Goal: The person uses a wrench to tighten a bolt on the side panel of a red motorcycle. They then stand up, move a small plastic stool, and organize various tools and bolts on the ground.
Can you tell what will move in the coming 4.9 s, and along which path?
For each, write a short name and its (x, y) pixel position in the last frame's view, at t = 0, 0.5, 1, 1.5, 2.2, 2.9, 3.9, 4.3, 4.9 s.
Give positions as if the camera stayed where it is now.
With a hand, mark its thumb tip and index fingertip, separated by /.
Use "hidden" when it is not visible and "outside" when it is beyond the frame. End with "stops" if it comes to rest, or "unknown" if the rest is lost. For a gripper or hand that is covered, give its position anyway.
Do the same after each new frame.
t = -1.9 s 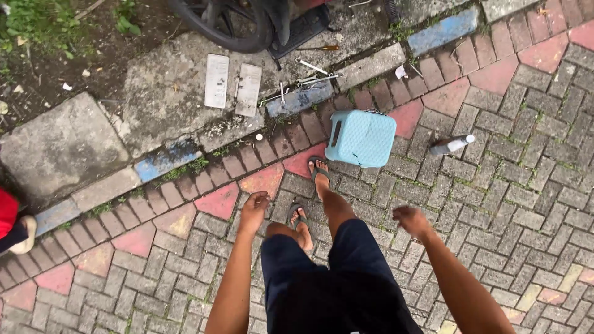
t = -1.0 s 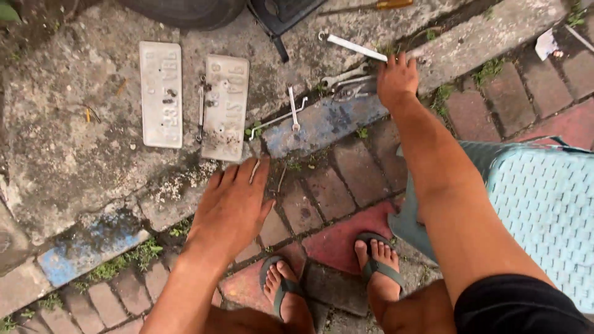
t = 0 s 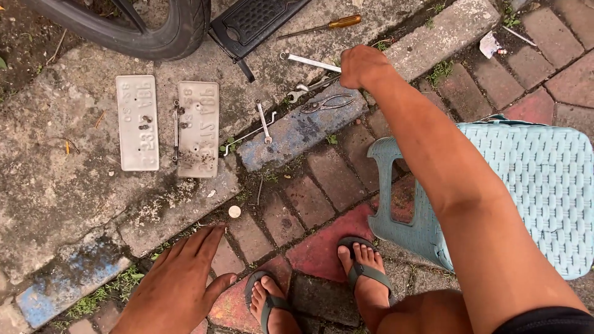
long offset ring wrench: (325, 83) (321, 87) (293, 84) (268, 108) (255, 116) (264, 141) (336, 50) (365, 73) (370, 91)
left hand: (236, 278)/(223, 225) (228, 280)/(214, 228) (238, 271)/(224, 219) (234, 261)/(221, 214) (229, 257)/(215, 212) (170, 211)/(170, 197) (205, 172)/(199, 165) (196, 188)/(191, 181) (193, 197)/(186, 183)
right hand: (353, 78)/(356, 76) (347, 81)/(345, 78) (346, 80)/(341, 79) (326, 86)/(333, 80) (319, 92)/(328, 78) (329, 101)/(339, 87) (398, 43)/(401, 42) (399, 68)/(399, 70) (404, 81)/(402, 74)

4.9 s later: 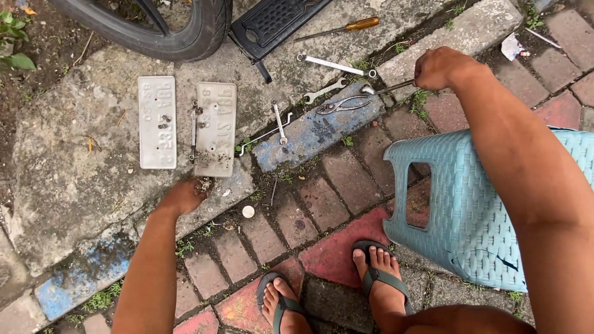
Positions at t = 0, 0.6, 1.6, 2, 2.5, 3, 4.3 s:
left hand: (208, 195)/(201, 182) (209, 193)/(202, 179) (209, 193)/(202, 180) (209, 193)/(202, 179) (209, 193)/(202, 179) (209, 193)/(202, 179) (251, 51)/(240, 63)
right hand: (424, 82)/(421, 75) (419, 85)/(419, 78) (415, 87)/(417, 83) stops

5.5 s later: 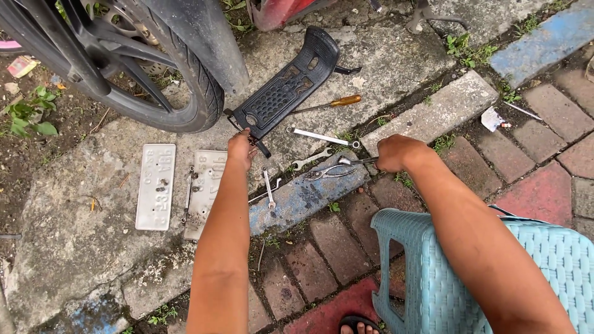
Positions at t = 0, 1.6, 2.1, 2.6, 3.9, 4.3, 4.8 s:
left hand: (247, 129)/(249, 134) (302, 10)/(296, 12) unknown
right hand: (386, 166)/(389, 163) (396, 160)/(391, 160) (399, 158)/(387, 153) (395, 162)/(389, 157) stops

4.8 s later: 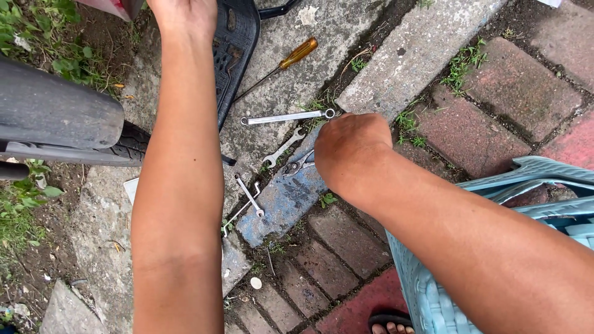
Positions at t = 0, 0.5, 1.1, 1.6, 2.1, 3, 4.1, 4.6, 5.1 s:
long offset ring wrench: hidden hidden (317, 151) (327, 149) (326, 162) (278, 204) (274, 217) (273, 221) (288, 222)
left hand: (230, 2)/outside outside (257, 234)/(263, 209) outside/(207, 307) (206, 330)/(205, 307) (190, 309)/(191, 287) (198, 306)/(200, 287) stops
right hand: (351, 157)/(347, 155) (349, 161)/(344, 156) (357, 160)/(361, 159) (373, 148)/(376, 142) (362, 159)/(373, 149) (302, 191)/(319, 188) (301, 205)/(304, 192) (299, 210)/(296, 195) (315, 210)/(305, 190)

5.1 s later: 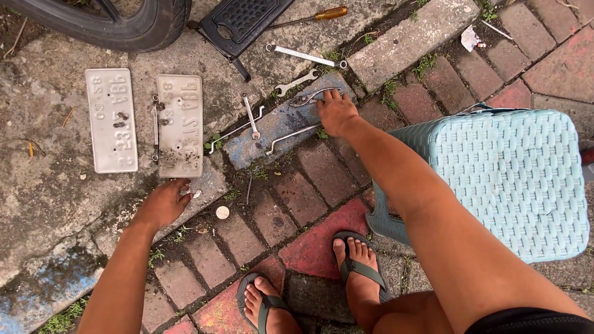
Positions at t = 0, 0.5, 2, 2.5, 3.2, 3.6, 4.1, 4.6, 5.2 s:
long offset ring wrench: (299, 133) (298, 131) (307, 125) stops
small combination wrench: (251, 117) (251, 117) (251, 117) (251, 117) (251, 117) (251, 117) (253, 109) (261, 105) (264, 111)
small metal bolt: hidden hidden hidden hidden hidden hidden (202, 119) (210, 95) (252, 87)
left hand: (190, 198)/(189, 185) (187, 200)/(185, 186) (192, 200)/(190, 186) (211, 192)/(212, 180) (213, 189)/(215, 179) (216, 175)/(216, 169) (212, 117)/(212, 112) (220, 94)/(220, 88) (264, 82)/(252, 65)
right hand: (329, 122)/(322, 107) (331, 117)/(326, 109) (333, 115)/(330, 106) (271, 133)/(277, 130) (265, 127)/(272, 127) (267, 117)/(274, 116) (255, 130)/(262, 132) (275, 113)/(278, 113) (318, 49)/(315, 38)

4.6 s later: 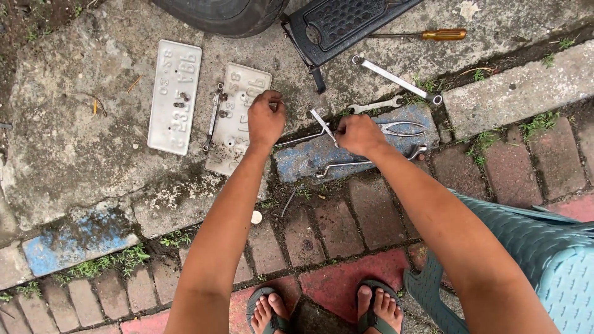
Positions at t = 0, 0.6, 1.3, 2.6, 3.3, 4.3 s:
small metal bolt: (273, 106) (321, 110) (317, 99) (301, 111) (252, 138) hidden
left hand: (284, 107)/(286, 100) (336, 109)/(328, 84) (333, 96)/(320, 71) (295, 106)/(291, 94) (254, 114)/(255, 105) (234, 132)/(235, 128)
right hand: (337, 141)/(339, 139) (411, 83)/(411, 69) (414, 49)/(415, 40) (307, 118)/(308, 108) (321, 135)/(316, 124) (329, 142)/(341, 136)

